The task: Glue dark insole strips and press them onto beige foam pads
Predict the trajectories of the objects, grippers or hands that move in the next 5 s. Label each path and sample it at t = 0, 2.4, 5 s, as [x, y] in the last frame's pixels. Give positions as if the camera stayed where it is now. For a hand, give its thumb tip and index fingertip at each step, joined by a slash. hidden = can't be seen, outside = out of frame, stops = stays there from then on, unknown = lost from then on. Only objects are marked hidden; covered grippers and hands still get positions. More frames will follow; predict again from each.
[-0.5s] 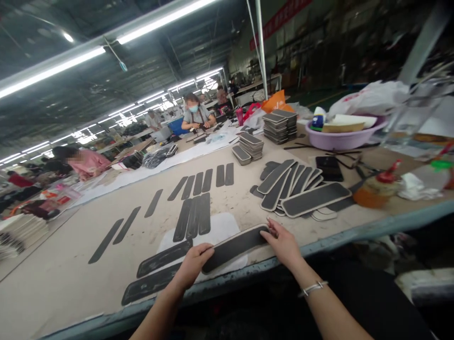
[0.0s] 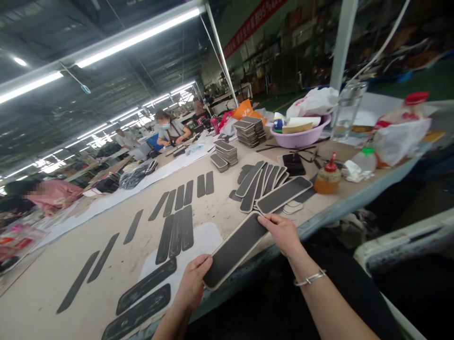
dark insole on beige pad: [236, 250] [245, 185] [245, 185]
beige foam pad: hidden [261, 217] [207, 260]
left hand: [213, 259]/[217, 261] [252, 221]/[250, 222] unknown
right hand: [259, 218]/[258, 222] [252, 252]/[247, 247] unknown

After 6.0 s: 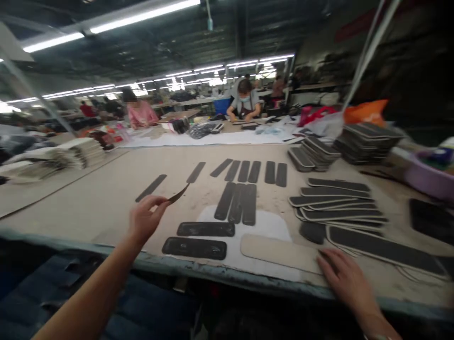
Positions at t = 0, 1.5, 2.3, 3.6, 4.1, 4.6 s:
dark insole strip: [177, 195] [287, 253] [287, 255] [285, 252] stops
beige foam pad: [285, 253] [276, 256] [280, 258] [276, 255] stops
left hand: [170, 202]/[168, 202] [247, 240]/[245, 234] [246, 242]/[245, 234] [247, 251]/[251, 252] [247, 251]/[251, 254] [246, 256]/[250, 256]
right hand: [321, 260]/[321, 253] [325, 261]/[327, 261] [322, 261]/[325, 263] [324, 261]/[324, 262] [323, 261]/[324, 263] [276, 267]/[278, 246]

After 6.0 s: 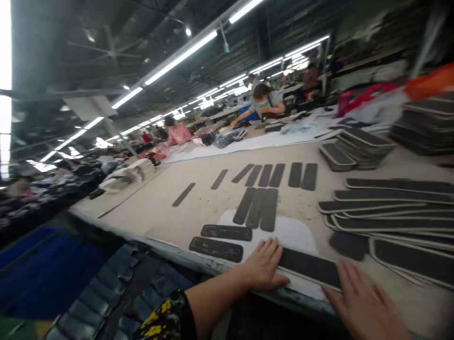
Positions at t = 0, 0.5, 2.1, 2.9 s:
dark insole strip: [309, 266] [288, 257] [359, 199] [359, 199]
left hand: [287, 284]/[280, 248] [275, 258]/[279, 242] outside [379, 276]/[389, 288]
right hand: [329, 292]/[331, 264] [324, 285]/[340, 263] [326, 296]/[312, 277] outside/[349, 331]

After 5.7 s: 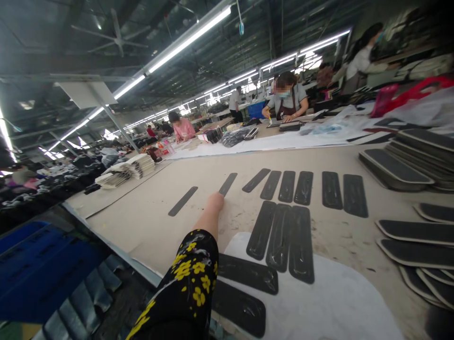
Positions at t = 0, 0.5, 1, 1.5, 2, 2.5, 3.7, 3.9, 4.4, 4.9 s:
dark insole strip: [227, 185] [224, 183] [281, 216] outside outside outside outside outside outside outside
left hand: [225, 201]/[222, 197] [227, 195]/[225, 194] [272, 232]/[272, 236] unknown

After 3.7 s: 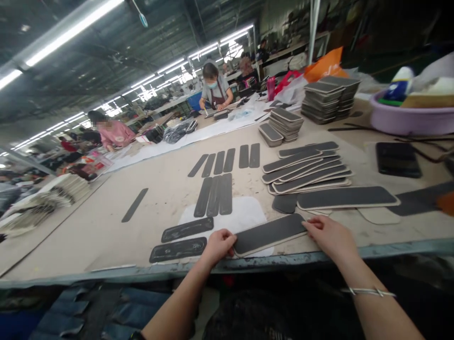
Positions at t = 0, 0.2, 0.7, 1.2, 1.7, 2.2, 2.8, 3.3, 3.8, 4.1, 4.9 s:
left hand: [234, 237]/[233, 242] [236, 239]/[234, 244] [236, 237]/[233, 245] [235, 237]/[233, 245] [234, 239]/[231, 238] [236, 249]/[241, 246] [234, 246]/[239, 245] [235, 247]/[240, 243] [235, 246]/[241, 243] [248, 249]/[251, 234] [243, 242]/[243, 227]
right hand: [304, 223]/[309, 225] [304, 223]/[309, 226] [305, 223]/[307, 224] [305, 223]/[307, 224] [305, 223]/[308, 224] [304, 223]/[308, 224] [306, 226]/[310, 228] [256, 254]/[253, 231] [290, 241]/[296, 222] [291, 242]/[295, 223] [303, 234]/[311, 216]

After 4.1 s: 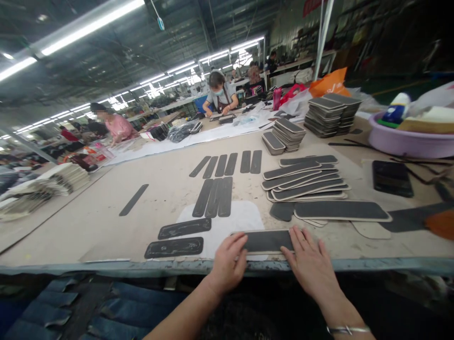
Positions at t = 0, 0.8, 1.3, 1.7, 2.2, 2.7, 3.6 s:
dark insole strip: [266, 241] [270, 240] [274, 238] [276, 241] [276, 202] [308, 170] [313, 167]
beige foam pad: [266, 243] [270, 242] [274, 240] [276, 243] [276, 204] [308, 172] [312, 169]
left hand: [245, 251]/[249, 237] [240, 245]/[242, 230] [244, 242]/[241, 241] [244, 231]/[246, 231] [256, 195]/[257, 192] [323, 191]/[321, 185] [365, 231]/[360, 230]
right hand: [286, 249]/[292, 231] [299, 242]/[308, 225] [304, 238]/[313, 223] [322, 233]/[314, 239] [337, 232]/[344, 224] [342, 256]/[337, 248] [346, 274]/[338, 267]

